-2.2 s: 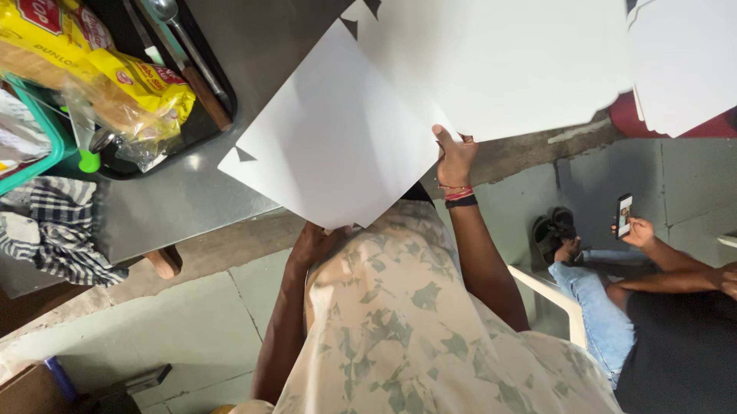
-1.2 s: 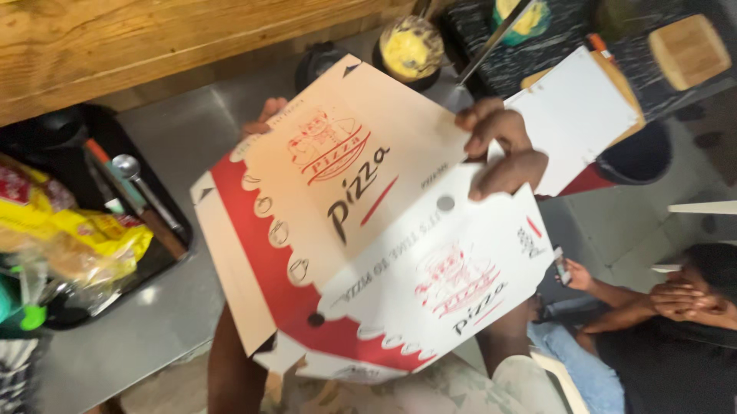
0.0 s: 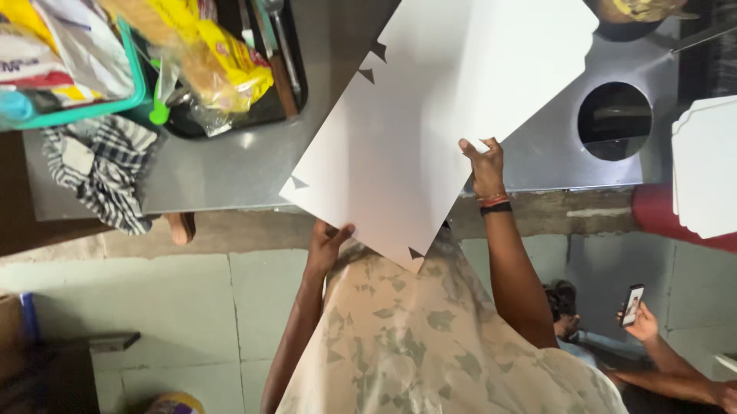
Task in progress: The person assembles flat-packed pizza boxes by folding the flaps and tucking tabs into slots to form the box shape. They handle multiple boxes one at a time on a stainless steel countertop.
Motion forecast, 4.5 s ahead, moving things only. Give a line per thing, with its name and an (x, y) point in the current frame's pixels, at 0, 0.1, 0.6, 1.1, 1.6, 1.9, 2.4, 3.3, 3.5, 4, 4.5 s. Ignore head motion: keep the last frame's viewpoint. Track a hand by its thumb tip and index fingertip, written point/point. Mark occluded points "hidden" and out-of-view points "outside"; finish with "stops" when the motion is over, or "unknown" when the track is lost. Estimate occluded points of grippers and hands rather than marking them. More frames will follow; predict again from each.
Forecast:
white pizza box with red print: (432, 103) (424, 111) (396, 101) (392, 89) (385, 75) (383, 70) (375, 70) (372, 74) (369, 69) (375, 61) (382, 59)
left hand: (352, 228)/(343, 214) (346, 225)/(338, 208) (337, 220)/(337, 212) (342, 206)/(340, 198) (358, 217)/(350, 222) (339, 185)/(349, 172) (336, 170)/(335, 168) (336, 174)/(331, 141) (333, 172)/(324, 155) (327, 163)/(318, 150) (326, 180)/(334, 161)
right hand: (461, 143)/(474, 146) (454, 143)/(468, 146) (424, 130)/(435, 128) (436, 132)/(454, 114) (386, 198)/(379, 183) (396, 189)/(385, 179) (384, 172)/(380, 168) (383, 176)/(400, 144) (385, 175)/(394, 161) (398, 159)/(397, 156) (393, 164)/(396, 162)

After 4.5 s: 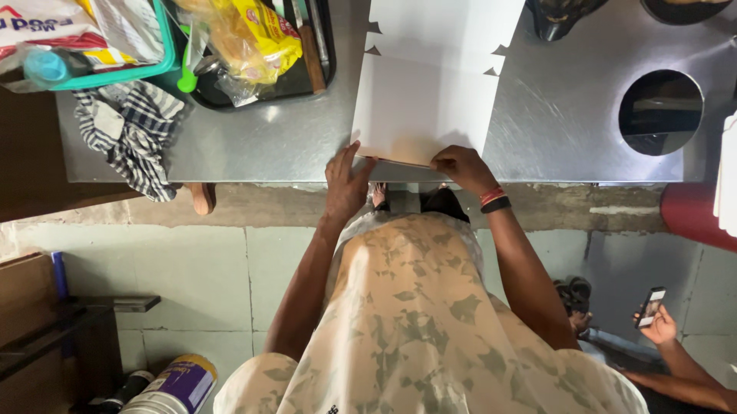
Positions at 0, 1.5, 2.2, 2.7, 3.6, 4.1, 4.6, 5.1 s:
white pizza box with red print: (433, 55) (330, 166) (370, 105) (411, 98) (416, 121) (415, 111) (419, 173) (417, 160)
left hand: (363, 177)/(373, 158) (379, 272)/(378, 263) (380, 221)/(390, 211) (405, 205)/(406, 191) (379, 236)/(382, 224) (399, 204)/(409, 158) (406, 192)/(403, 142) (403, 191)/(394, 139)

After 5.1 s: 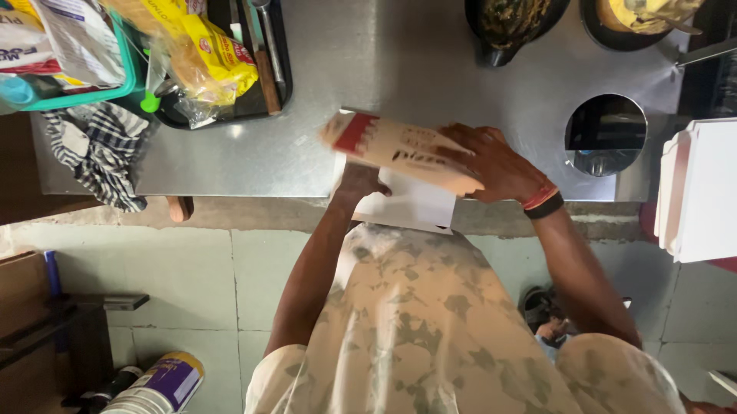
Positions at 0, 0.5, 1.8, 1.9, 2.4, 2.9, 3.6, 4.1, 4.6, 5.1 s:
white pizza box with red print: (401, 164) (401, 147) (404, 192) (407, 191) (404, 182) (400, 169) (406, 146) (430, 52) (432, 34) (415, 143)
left hand: (390, 195)/(380, 146) (388, 160)/(376, 127) (376, 160)/(372, 157) (373, 160)/(375, 161) (370, 184)/(364, 182) (365, 162)/(361, 170) (362, 154)/(356, 156) (398, 140)/(401, 99) (411, 82)/(419, 65) (385, 59)/(377, 45)
right hand: (461, 190)/(439, 149) (456, 172)/(427, 161) (436, 161)/(443, 166) (438, 162)/(440, 164) (444, 148)/(449, 158) (450, 169)/(461, 178) (477, 157)/(468, 158) (493, 128)/(504, 88) (488, 108)/(499, 83) (492, 73)/(513, 37)

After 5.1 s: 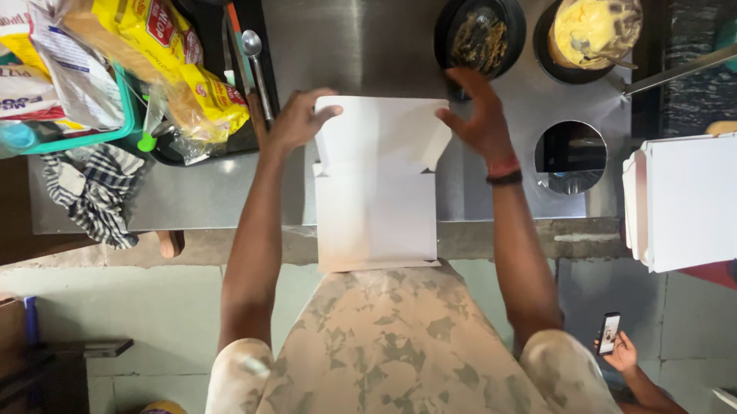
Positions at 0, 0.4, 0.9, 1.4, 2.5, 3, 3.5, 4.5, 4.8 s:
left hand: (342, 106)/(335, 94) (344, 91)/(349, 76) (349, 91)/(347, 87) (339, 101)/(347, 101) (365, 115)/(364, 108) (325, 131)/(325, 118) (332, 131)/(339, 119) (361, 134)/(358, 111) (367, 139)/(357, 115)
right hand: (438, 114)/(453, 82) (425, 102)/(420, 79) (414, 89)/(410, 83) (412, 94)/(403, 92) (390, 120)/(392, 108) (428, 116)/(428, 109) (420, 120)/(412, 109) (377, 134)/(388, 126) (371, 132)/(383, 127)

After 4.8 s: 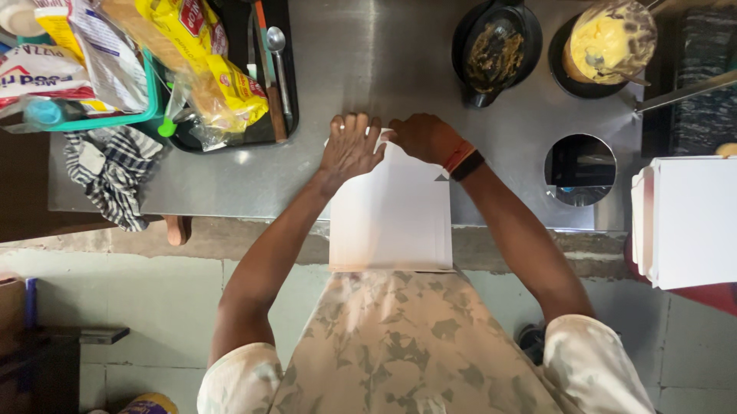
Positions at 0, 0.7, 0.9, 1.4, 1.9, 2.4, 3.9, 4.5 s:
white pizza box with red print: (389, 193) (390, 192) (388, 194) (384, 193) (382, 188) (371, 153) (385, 162) (382, 156)
left hand: (381, 144)/(374, 120) (367, 133)/(371, 128) (368, 132)/(368, 127) (402, 138)/(405, 131) (341, 133)/(334, 128) (299, 147)/(293, 140) (349, 170)/(332, 158) (344, 210)/(333, 199)
right hand: (386, 137)/(398, 133) (416, 142)/(420, 140) (426, 142)/(433, 137) (428, 143)/(433, 137) (429, 137)/(434, 126) (441, 143)/(448, 137) (421, 157)/(430, 156) (431, 202)/(438, 199)

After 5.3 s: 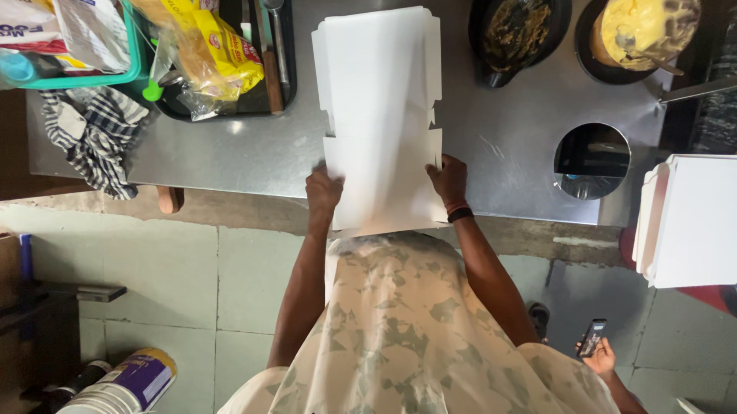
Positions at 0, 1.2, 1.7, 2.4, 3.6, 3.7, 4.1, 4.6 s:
white pizza box with red print: (381, 123) (380, 127) (383, 100) (380, 97) (403, 82) (403, 79) (399, 72) (393, 71)
left hand: (341, 177)/(330, 169) (346, 216)/(335, 211) (337, 185)/(338, 180) (334, 206)/(332, 193) (357, 126)/(339, 98) (357, 116)/(346, 86) (395, 124)/(358, 87) (394, 117)/(363, 88)
right hand: (427, 165)/(434, 166) (435, 206)/(441, 199) (428, 190)/(433, 188) (431, 183)/(437, 180) (438, 143)/(457, 111) (436, 130)/(456, 99) (416, 121)/(437, 91) (400, 117)/(425, 93)

